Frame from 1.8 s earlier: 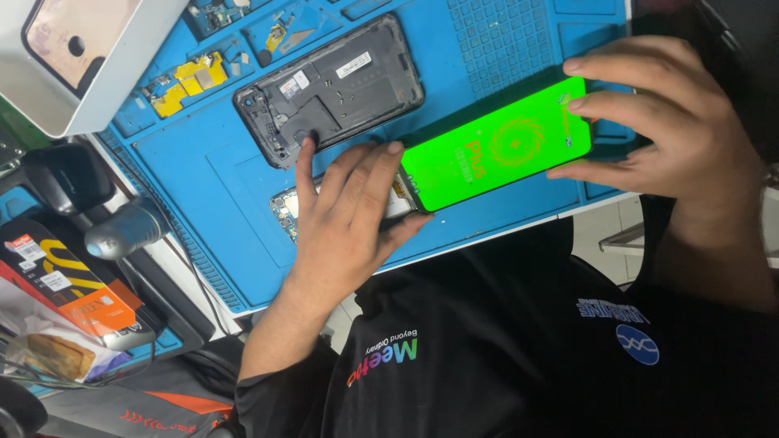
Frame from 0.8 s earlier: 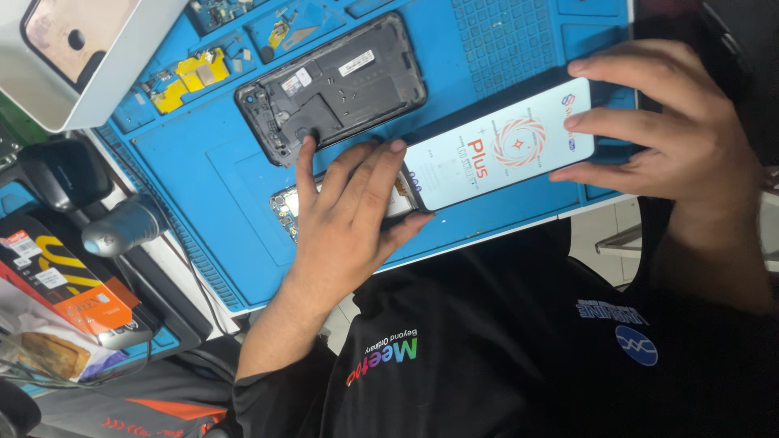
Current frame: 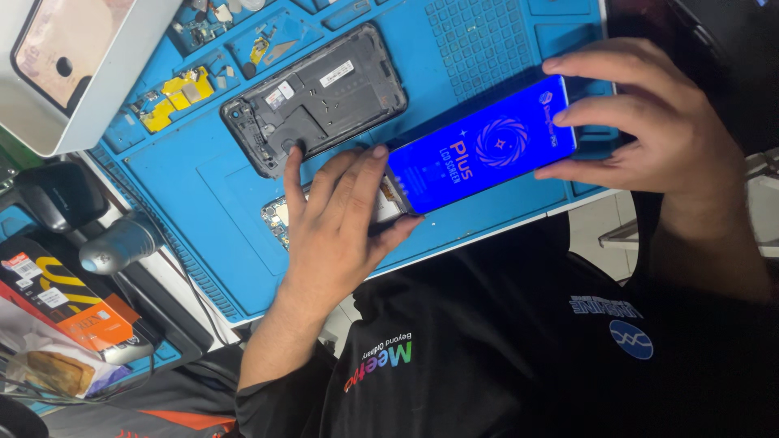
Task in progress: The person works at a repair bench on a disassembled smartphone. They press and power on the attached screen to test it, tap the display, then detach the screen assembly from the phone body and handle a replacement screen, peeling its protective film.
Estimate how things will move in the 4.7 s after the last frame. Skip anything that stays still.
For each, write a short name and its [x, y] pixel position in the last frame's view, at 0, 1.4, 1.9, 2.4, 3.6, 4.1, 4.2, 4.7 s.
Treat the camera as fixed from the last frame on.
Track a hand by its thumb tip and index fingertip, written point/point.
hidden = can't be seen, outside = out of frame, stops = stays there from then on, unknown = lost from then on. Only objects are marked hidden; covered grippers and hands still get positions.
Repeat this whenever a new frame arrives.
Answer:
replacement LCD screen with orange backing: [482, 145] [477, 137] [478, 136] [473, 137] [482, 128] stops
opened smartphone body: [331, 212] [336, 208] [338, 207] [341, 199] [345, 189] stops
left hand: [420, 219]/[378, 148] [424, 215]/[384, 169] [425, 218]/[402, 192] [427, 208]/[395, 145] [433, 200]/[397, 129] stops
right hand: [544, 179]/[561, 122] [549, 167]/[547, 95] [546, 165]/[548, 89] [468, 233]/[458, 161] [451, 216]/[445, 174] [448, 217]/[444, 174] [447, 217]/[443, 173] [436, 215]/[432, 155]

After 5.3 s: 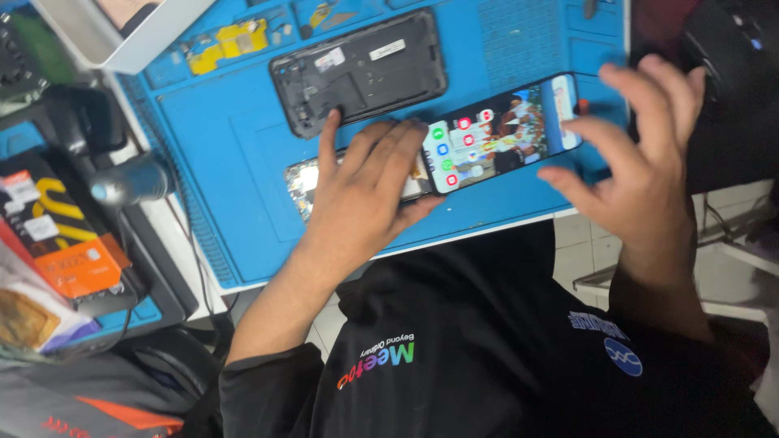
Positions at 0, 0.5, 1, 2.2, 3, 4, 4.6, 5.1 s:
opened smartphone body: [358, 183] [350, 185] [350, 188] [356, 189] [358, 180] [366, 170] [375, 165] [370, 165]
left hand: [440, 200]/[416, 129] [436, 206]/[411, 133] [436, 208]/[411, 134] [440, 207]/[418, 136] [439, 205]/[420, 131] [268, 179]/[259, 161] [310, 179]/[308, 163] [296, 182]/[298, 169]
right hand: [535, 177]/[570, 136] [514, 210]/[538, 164] [524, 182]/[547, 140] [462, 230]/[460, 170] [467, 209]/[464, 154] [499, 169]/[480, 109] [369, 191]/[369, 180] [367, 202]/[365, 186]

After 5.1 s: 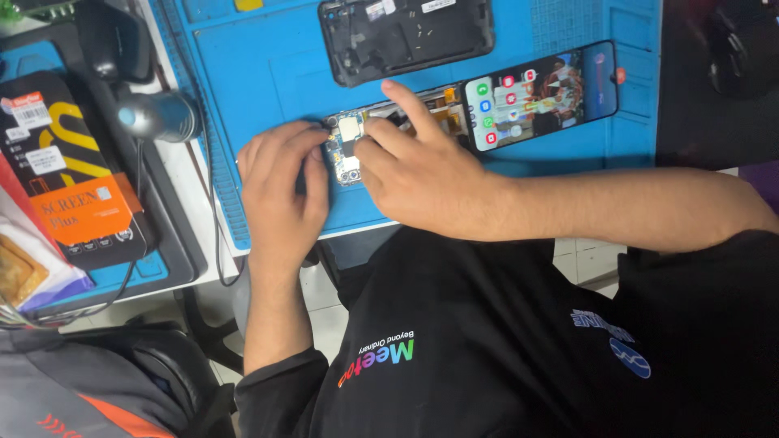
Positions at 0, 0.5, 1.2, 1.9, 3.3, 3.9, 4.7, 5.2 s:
replacement LCD screen with orange backing: [542, 96] [542, 96] [542, 96] [542, 96] [527, 93] [548, 95] [433, 82] [411, 94]
left hand: [316, 151]/[322, 136] [327, 147]/[332, 131] [332, 144]/[335, 126] [320, 138]/[323, 121] [304, 132]/[306, 112] [445, 77]/[460, 24] [359, 111]/[329, 17] [340, 132]/[297, 47]
right hand: [388, 177]/[386, 160] [386, 161]/[387, 152] [388, 117]/[381, 106] [399, 130]/[387, 120] [539, 131]/[511, 56] [565, 101]/[495, 81] [478, 86]/[436, 41] [468, 90]/[425, 28]

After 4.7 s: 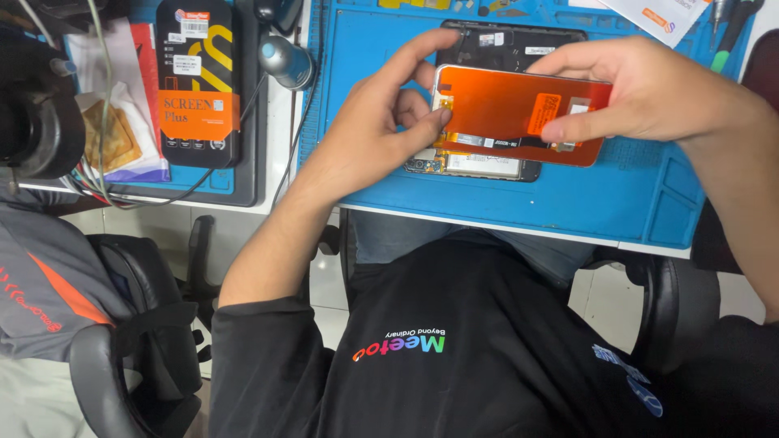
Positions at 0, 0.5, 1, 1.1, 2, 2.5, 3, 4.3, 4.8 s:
replacement LCD screen with orange backing: [521, 114] [502, 116] [511, 113] [514, 109] [459, 91] [182, 103] [173, 91] [187, 83] [187, 83]
opened smartphone body: [472, 150] [472, 150] [472, 150] [472, 150] [472, 150] [472, 150] [472, 150] [509, 156] [514, 154]
left hand: [444, 122]/[453, 39] [426, 130]/[424, 50] [420, 124]/[424, 74] [420, 126]/[421, 75] [434, 173]/[433, 112] [200, 143]/[164, 92] [176, 149]/[141, 103] [452, 186]/[474, 116] [451, 93]/[473, 68]
right hand: [550, 137]/[525, 90] [539, 138]/[519, 78] [550, 133]/[522, 71] [555, 125]/[523, 64] [527, 28]/outside [639, 406]/[646, 400] [619, 321]/[602, 297] unknown

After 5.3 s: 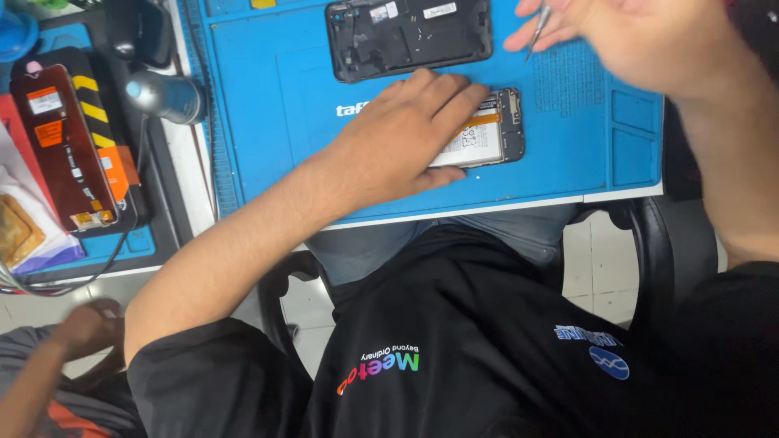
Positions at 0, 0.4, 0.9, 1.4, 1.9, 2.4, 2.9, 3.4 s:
opened smartphone body: [450, 131] [416, 145] [423, 144] [416, 141] [424, 140] [425, 107] [415, 118] [410, 103]
silver precision screwdriver: [539, 27] [503, 45] [521, 45] [584, 28] [650, 9] outside stops
left hand: [456, 178]/[479, 88] [418, 189]/[441, 104] [422, 187]/[435, 97] [368, 193]/[365, 93] [399, 200]/[362, 109] [387, 188]/[327, 38] [406, 190]/[369, 40] [409, 151]/[326, 29]
right hand: [543, 10]/[533, 25] [495, 64]/[527, 3] [513, 67]/[519, 65] [647, 69]/[675, 49] [577, 128]/outside [451, 174]/[452, 55] [443, 203]/[483, 109] [452, 184]/[482, 88]

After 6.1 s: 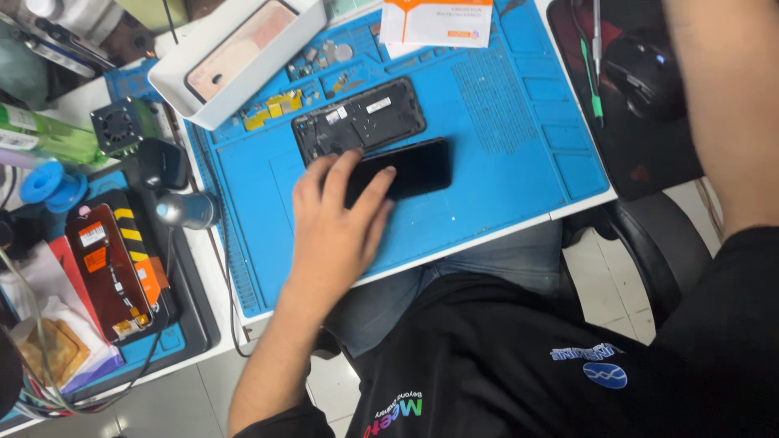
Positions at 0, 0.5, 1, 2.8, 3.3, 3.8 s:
opened smartphone body: [389, 174] [391, 182] [399, 186] [418, 191] [416, 194] [415, 197]
left hand: [380, 209]/[384, 167] [401, 217]/[380, 154] [408, 225]/[386, 165] stops
right hand: [480, 7]/[492, 2] outside outside unknown

